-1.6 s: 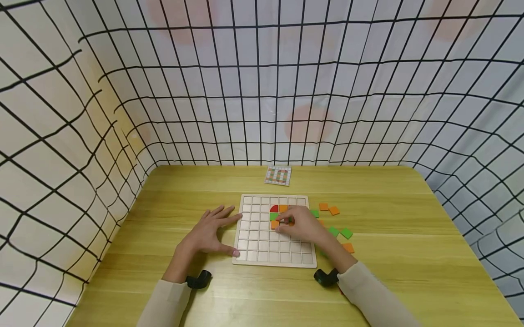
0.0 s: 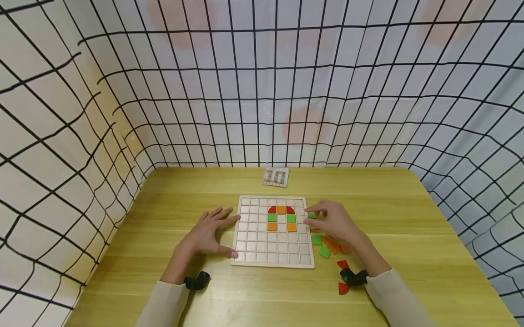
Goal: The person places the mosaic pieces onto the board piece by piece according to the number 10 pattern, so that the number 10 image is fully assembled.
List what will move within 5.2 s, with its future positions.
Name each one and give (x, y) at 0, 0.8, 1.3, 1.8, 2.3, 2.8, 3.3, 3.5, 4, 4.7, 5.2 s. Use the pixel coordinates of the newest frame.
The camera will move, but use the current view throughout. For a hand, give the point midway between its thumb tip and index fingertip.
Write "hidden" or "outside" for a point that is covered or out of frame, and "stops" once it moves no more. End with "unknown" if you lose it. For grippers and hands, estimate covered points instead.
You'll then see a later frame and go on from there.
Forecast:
green square tile: (343, 233) (343, 232) (348, 229) (347, 227) (339, 222) (323, 221) (305, 226) (300, 229) (292, 236) stops
red quarter-circle tile: (343, 288) (343, 288) (343, 288) (343, 288) (343, 288) (343, 288) (343, 288) (343, 288) hidden hidden (361, 277)
right hand: (308, 217) (347, 228) (350, 230) (351, 227) (342, 224) (326, 223) (308, 228) (303, 231) (296, 237) (298, 235) (322, 223)

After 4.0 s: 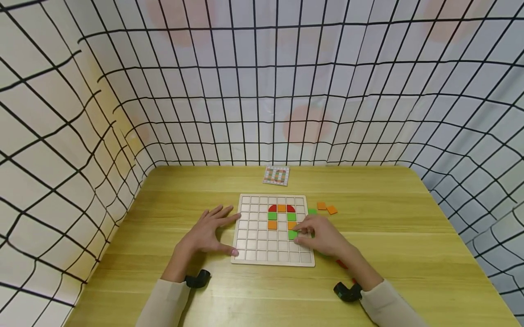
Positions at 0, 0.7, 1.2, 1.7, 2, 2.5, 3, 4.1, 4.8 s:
green square tile: (331, 231) (331, 231) (331, 231) (331, 231) (331, 231) (331, 230) (340, 228) (340, 223) (305, 222)
right hand: (297, 235) (298, 234) (323, 222) (340, 223) (342, 225) (339, 225) (347, 225) (344, 225) (309, 225)

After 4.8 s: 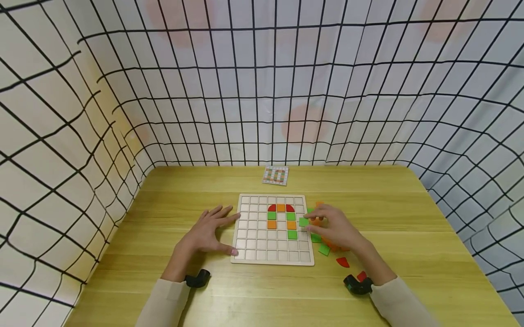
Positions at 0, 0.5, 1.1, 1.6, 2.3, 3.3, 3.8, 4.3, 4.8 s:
green square tile: (304, 222) (281, 228) (272, 234) stops
red quarter-circle tile: (362, 276) (362, 276) (362, 276) (362, 276) (362, 276) (362, 276) (362, 276) (360, 273) (350, 250)
right hand: (308, 224) (284, 229) (276, 234) (276, 234) (281, 232) (335, 239) (354, 259) (358, 269) (350, 252)

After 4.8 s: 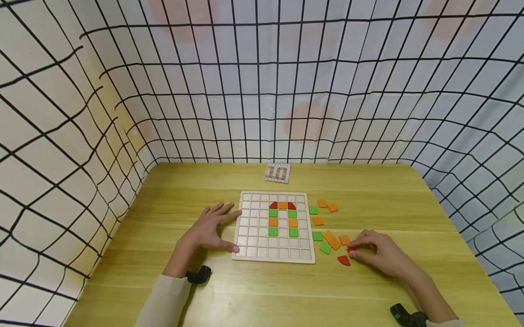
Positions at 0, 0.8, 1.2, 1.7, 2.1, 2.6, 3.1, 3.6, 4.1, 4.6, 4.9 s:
red quarter-circle tile: (351, 249) (348, 247) (334, 235) (310, 231) (298, 237) (294, 241) stops
right hand: (351, 250) (349, 247) (334, 236) (311, 233) (299, 239) (296, 244) (296, 241) (316, 233) (336, 217) (335, 208) (335, 209)

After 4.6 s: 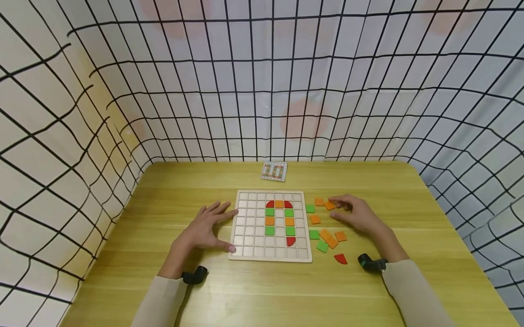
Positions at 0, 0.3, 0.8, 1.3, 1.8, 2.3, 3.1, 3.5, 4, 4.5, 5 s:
orange square tile: (330, 205) (331, 208) (330, 209) (329, 208) (311, 213) (289, 225) (272, 240) (273, 239) (280, 239) stops
right hand: (332, 206) (332, 207) (333, 209) (331, 209) (313, 215) (292, 226) (275, 240) (276, 240) (283, 241) (289, 238) (323, 239)

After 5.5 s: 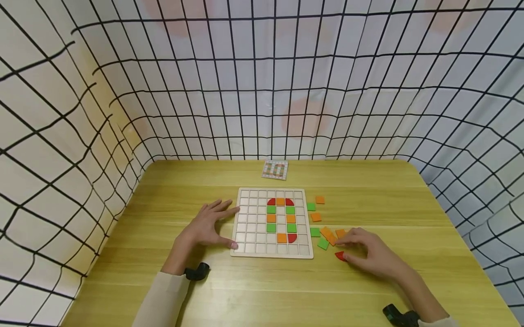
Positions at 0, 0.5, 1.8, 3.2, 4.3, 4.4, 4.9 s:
red quarter-circle tile: (340, 255) (338, 255) (302, 231) (272, 234) stops
right hand: (341, 249) (344, 253) (304, 234) (276, 235) (317, 206) (320, 204) (323, 201)

